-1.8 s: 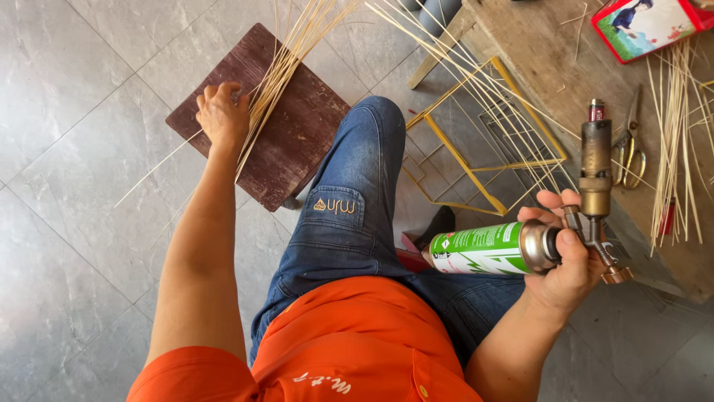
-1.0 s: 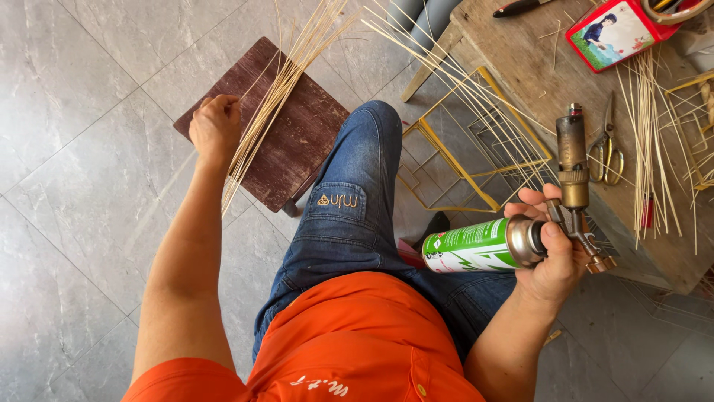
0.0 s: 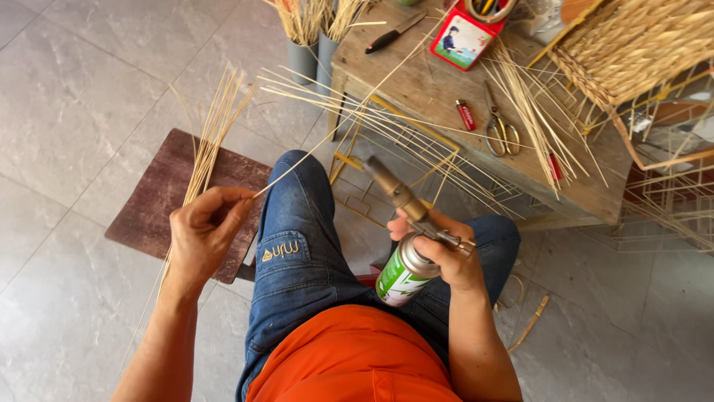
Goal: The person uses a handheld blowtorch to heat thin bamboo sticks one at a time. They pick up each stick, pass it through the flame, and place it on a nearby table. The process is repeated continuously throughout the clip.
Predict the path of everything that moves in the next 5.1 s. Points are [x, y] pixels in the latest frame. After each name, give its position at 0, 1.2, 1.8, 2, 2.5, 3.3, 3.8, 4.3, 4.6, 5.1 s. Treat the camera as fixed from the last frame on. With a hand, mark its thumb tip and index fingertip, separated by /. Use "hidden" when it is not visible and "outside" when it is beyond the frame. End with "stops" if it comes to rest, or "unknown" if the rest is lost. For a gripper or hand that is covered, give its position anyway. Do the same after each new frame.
blowtorch with green gas canister: [418, 248] [460, 229] [469, 218] [428, 244] [454, 222] [441, 207] [413, 249] [448, 222] [407, 217] [440, 198]
single thin bamboo stick: [284, 172] [301, 185] [300, 179] [308, 168] [338, 157] [396, 167] [332, 150] [367, 152] [390, 172] [360, 157]
left hand: [247, 201]/[249, 197] [256, 213]/[258, 208] [258, 206]/[260, 199] [270, 194]/[270, 189] [289, 192]/[288, 187] [325, 203]/[326, 193] [312, 168]/[313, 164] [334, 177]/[335, 171] [363, 192]/[364, 180] [310, 189]/[311, 182]
right hand: [419, 241]/[406, 209] [470, 216]/[455, 184] [488, 204]/[473, 168] [436, 234]/[417, 205] [473, 206]/[462, 169] [458, 189]/[447, 148] [421, 240]/[402, 204] [468, 205]/[457, 159] [420, 205]/[409, 165] [456, 181]/[449, 140]

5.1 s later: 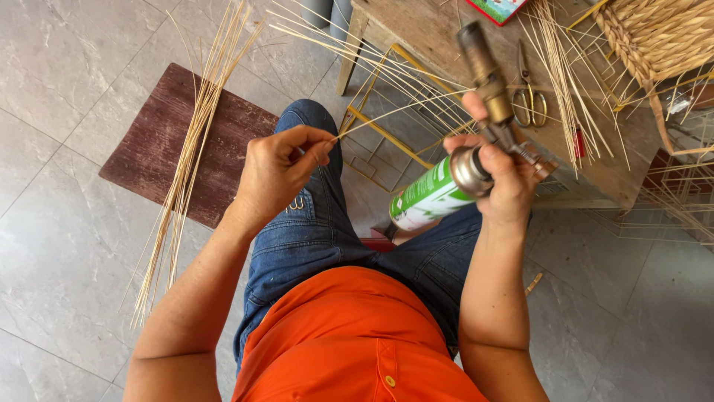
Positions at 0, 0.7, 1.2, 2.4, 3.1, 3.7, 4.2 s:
blowtorch with green gas canister: [466, 169] [464, 189] [427, 177] [475, 191] [438, 175] [436, 219] [496, 198]
single thin bamboo stick: [385, 115] [387, 92] [414, 135] [394, 104] [421, 126] [432, 84] [441, 150]
left hand: [326, 146]/[329, 138] [340, 123]/[339, 121] [391, 151]/[393, 138] [346, 134]/[348, 128] [360, 153]/[365, 142] [347, 124]/[348, 119] [318, 170]/[320, 171]
right hand: [488, 151]/[486, 104] [482, 171]/[476, 137] [440, 162]/[435, 119] [495, 172]/[489, 136] [451, 155]/[445, 117] [447, 208]/[435, 171] [530, 184]/[521, 116]

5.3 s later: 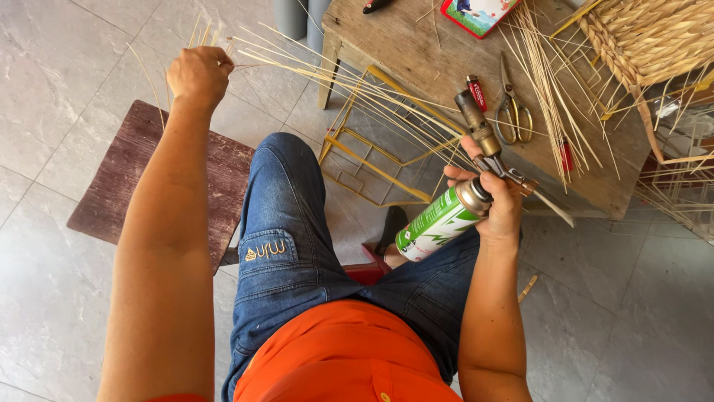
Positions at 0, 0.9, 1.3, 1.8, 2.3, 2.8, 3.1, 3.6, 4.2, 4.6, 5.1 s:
blowtorch with green gas canister: [470, 193] [437, 218] [424, 226] [427, 230] [424, 230] [427, 227] [428, 227] [429, 230] [438, 233] [440, 244] [503, 207]
pair of thin bamboo sticks: hidden hidden hidden hidden [159, 190] [163, 191] [154, 187] [131, 180] [210, 197] [278, 196] [296, 201]
left hand: [229, 67]/[228, 67] [148, 172]/[142, 170] [185, 199]/[174, 200] [174, 192]/[168, 193] [155, 181]/[157, 180] [171, 192]/[159, 197] [163, 195]/[160, 196] [129, 190]/[140, 191] [199, 213]/[214, 201] [248, 224]/[258, 212] [255, 235]/[266, 219]
right hand: [487, 175]/[475, 143] [454, 200]/[456, 162] [439, 209]/[439, 165] [441, 212]/[439, 168] [440, 211]/[436, 167] [441, 209]/[439, 168] [443, 209]/[440, 168] [445, 210]/[442, 170] [455, 216]/[453, 176] [456, 234]/[449, 193] [530, 189]/[531, 147]

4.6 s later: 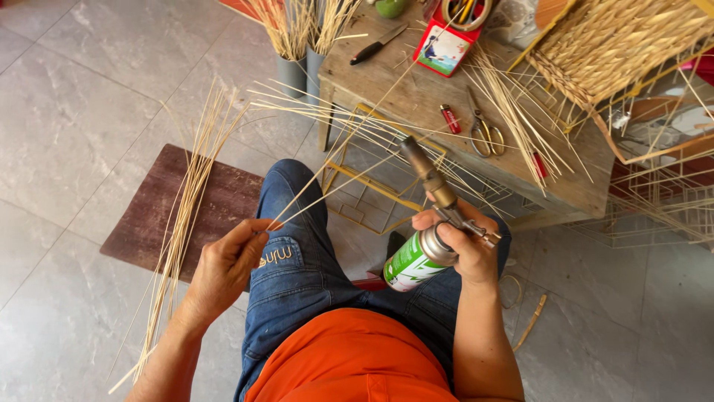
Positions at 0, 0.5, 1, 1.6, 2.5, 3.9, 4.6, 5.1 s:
blowtorch with green gas canister: [434, 240] [484, 202] [427, 255] [466, 223] [477, 220] [423, 247] [439, 233] [403, 214]
pair of thin bamboo sticks: [290, 212] [305, 216] [299, 206] [284, 198] [286, 188] [329, 172] [330, 167] [381, 190]
left hand: [266, 237]/[274, 227] [272, 246]/[281, 233] [266, 236]/[275, 222] [255, 231]/[265, 218] [251, 229]/[263, 216] [306, 197]/[317, 191] [312, 196]/[323, 193] [358, 215]/[367, 208]
right hand: [446, 229]/[436, 195] [503, 183]/[499, 149] [429, 243]/[411, 221] [481, 211]/[470, 177] [494, 204]/[488, 171] [431, 231]/[414, 200] [453, 217]/[440, 181] [412, 199]/[397, 166]

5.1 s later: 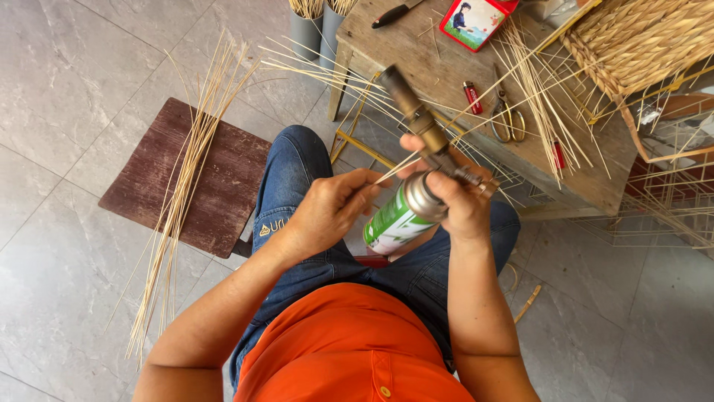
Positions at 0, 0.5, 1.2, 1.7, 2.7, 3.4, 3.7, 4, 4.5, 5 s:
blowtorch with green gas canister: [422, 192] [455, 190] [465, 188] [413, 206] [430, 208] [460, 199] [415, 200] [415, 187] [427, 189] [404, 230]
pair of thin bamboo sticks: [402, 165] [336, 140] [347, 129] [392, 149] [358, 127] [357, 131] [399, 145] [411, 158] [387, 147] [372, 112]
left hand: [375, 189]/[385, 183] [310, 169]/[319, 165] [314, 163]/[316, 159] [358, 176]/[359, 173] [320, 160]/[319, 156] [321, 161]/[325, 157] [356, 176]/[358, 170] [352, 190]/[361, 181] [322, 180]/[328, 176] [318, 150]/[321, 148]
right hand: [435, 177]/[421, 140] [473, 173]/[460, 126] [485, 167]/[478, 134] [422, 192]/[411, 156] [435, 192]/[435, 164] [477, 177]/[479, 149] [428, 187]/[424, 148] [425, 169]/[418, 136] [436, 170]/[432, 135] [406, 220]/[399, 187]

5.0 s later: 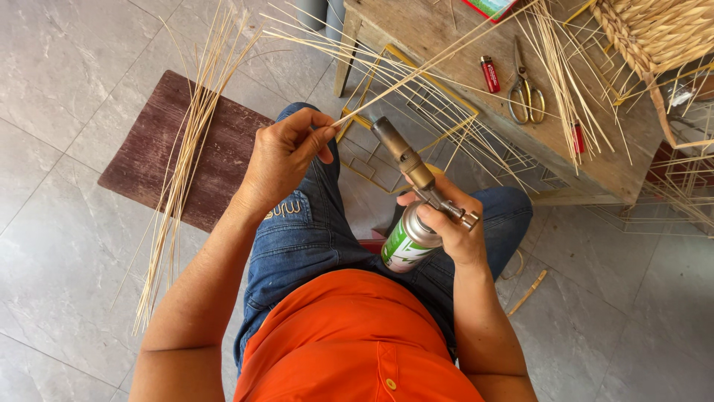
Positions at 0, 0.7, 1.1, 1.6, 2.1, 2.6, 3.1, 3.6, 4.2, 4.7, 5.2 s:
blowtorch with green gas canister: [419, 218] [425, 209] [442, 198] [435, 200] [522, 198] [478, 162] [453, 146] [427, 171] [416, 187] [415, 194] [415, 194]
pair of thin bamboo sticks: [390, 90] [384, 80] [377, 73] [383, 78] [441, 94] [431, 91] hidden hidden hidden hidden hidden
left hand: [332, 130]/[335, 129] [331, 128]/[331, 130] [324, 126]/[335, 121] [332, 125]/[338, 125] [298, 88]/[302, 90] [309, 46]/[310, 45] [405, 158]/[401, 72] [430, 217]/[426, 115] [428, 232]/[407, 137] [418, 241]/[408, 147] [415, 242]/[409, 148]
right hand: [422, 208]/[415, 173] [433, 197]/[424, 162] [454, 179]/[449, 149] [446, 182]/[438, 151] [552, 184]/[558, 149] [495, 145]/[499, 115] [467, 122]/[469, 95] [429, 161]/[439, 120] [435, 207]/[471, 177] [432, 213]/[455, 193] [433, 214]/[457, 195]

